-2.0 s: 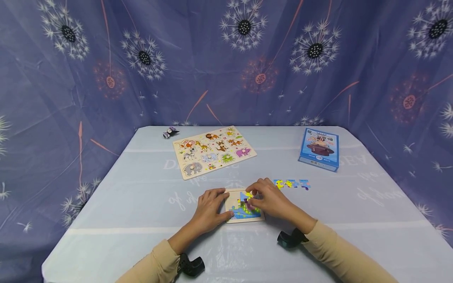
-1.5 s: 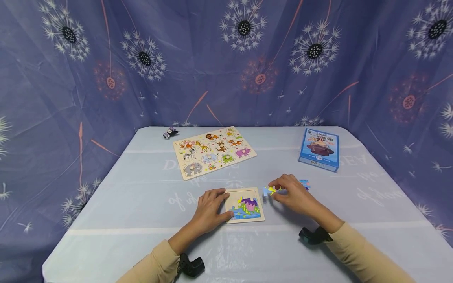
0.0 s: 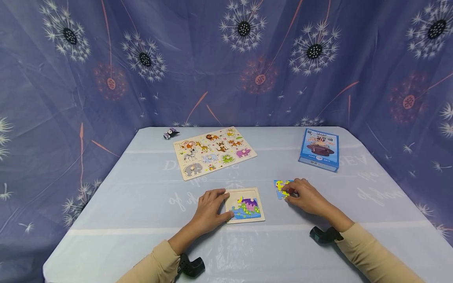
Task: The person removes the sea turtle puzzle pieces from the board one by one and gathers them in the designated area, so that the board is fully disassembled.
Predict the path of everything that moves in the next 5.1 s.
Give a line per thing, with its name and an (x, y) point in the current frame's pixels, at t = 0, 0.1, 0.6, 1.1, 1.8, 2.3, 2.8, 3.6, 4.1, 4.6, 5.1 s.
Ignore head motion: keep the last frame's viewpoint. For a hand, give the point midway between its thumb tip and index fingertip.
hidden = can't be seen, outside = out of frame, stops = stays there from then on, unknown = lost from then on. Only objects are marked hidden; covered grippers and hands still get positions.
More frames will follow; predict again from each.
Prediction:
right hand: (287, 197) (287, 197) (287, 197) (286, 196) (264, 200) (247, 205) stops

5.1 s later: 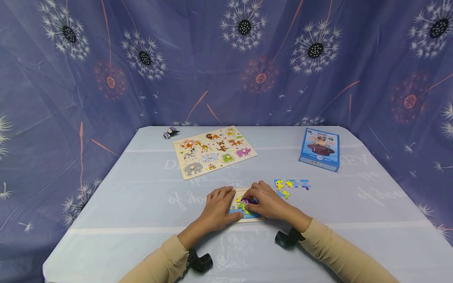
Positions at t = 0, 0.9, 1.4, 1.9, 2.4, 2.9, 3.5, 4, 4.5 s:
yellow, purple and green puzzle piece: (244, 204) (270, 192) (289, 191) (295, 193) stops
right hand: (244, 205) (271, 196) (293, 194) (300, 195) (302, 196) (298, 196) (273, 202) (261, 204) (256, 204)

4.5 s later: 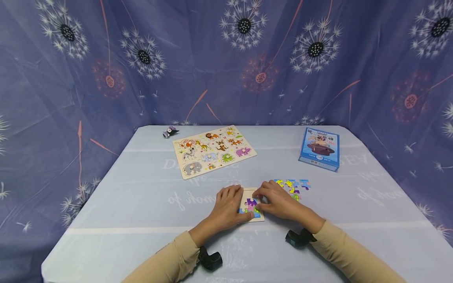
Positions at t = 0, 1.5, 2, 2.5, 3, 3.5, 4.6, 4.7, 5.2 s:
purple and pink puzzle piece: (252, 203) (251, 203) (252, 202) (272, 195) (300, 195) (310, 194) stops
right hand: (255, 204) (254, 205) (254, 204) (275, 198) (305, 197) (315, 197) (314, 197) (312, 196) (281, 199)

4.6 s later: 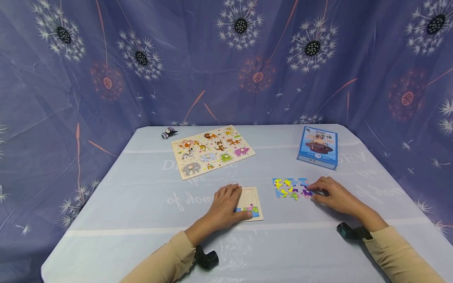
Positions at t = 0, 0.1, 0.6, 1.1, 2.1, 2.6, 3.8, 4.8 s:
left hand: (247, 202) (244, 201) (229, 209) (226, 212) unknown
right hand: (312, 196) (310, 195) (280, 198) (248, 208) (235, 217) stops

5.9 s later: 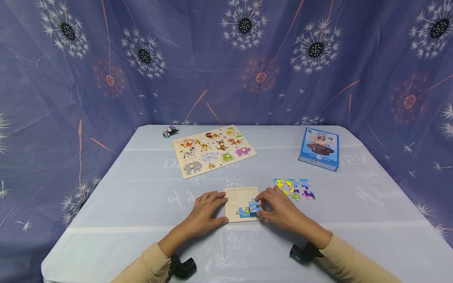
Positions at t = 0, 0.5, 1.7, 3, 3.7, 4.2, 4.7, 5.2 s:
blue corner puzzle piece: (255, 207) (279, 205) (287, 207) hidden (286, 207) stops
right hand: (257, 211) (283, 208) (290, 211) (257, 214) (247, 216) stops

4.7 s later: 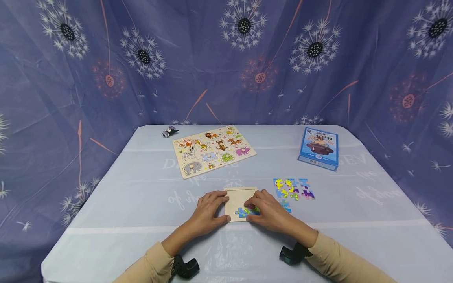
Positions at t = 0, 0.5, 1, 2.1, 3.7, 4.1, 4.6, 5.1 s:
blue and green puzzle piece: (245, 213) (245, 213) (245, 213) (242, 212) (298, 206) stops
right hand: (246, 216) (246, 216) (247, 216) (245, 216) (303, 210) stops

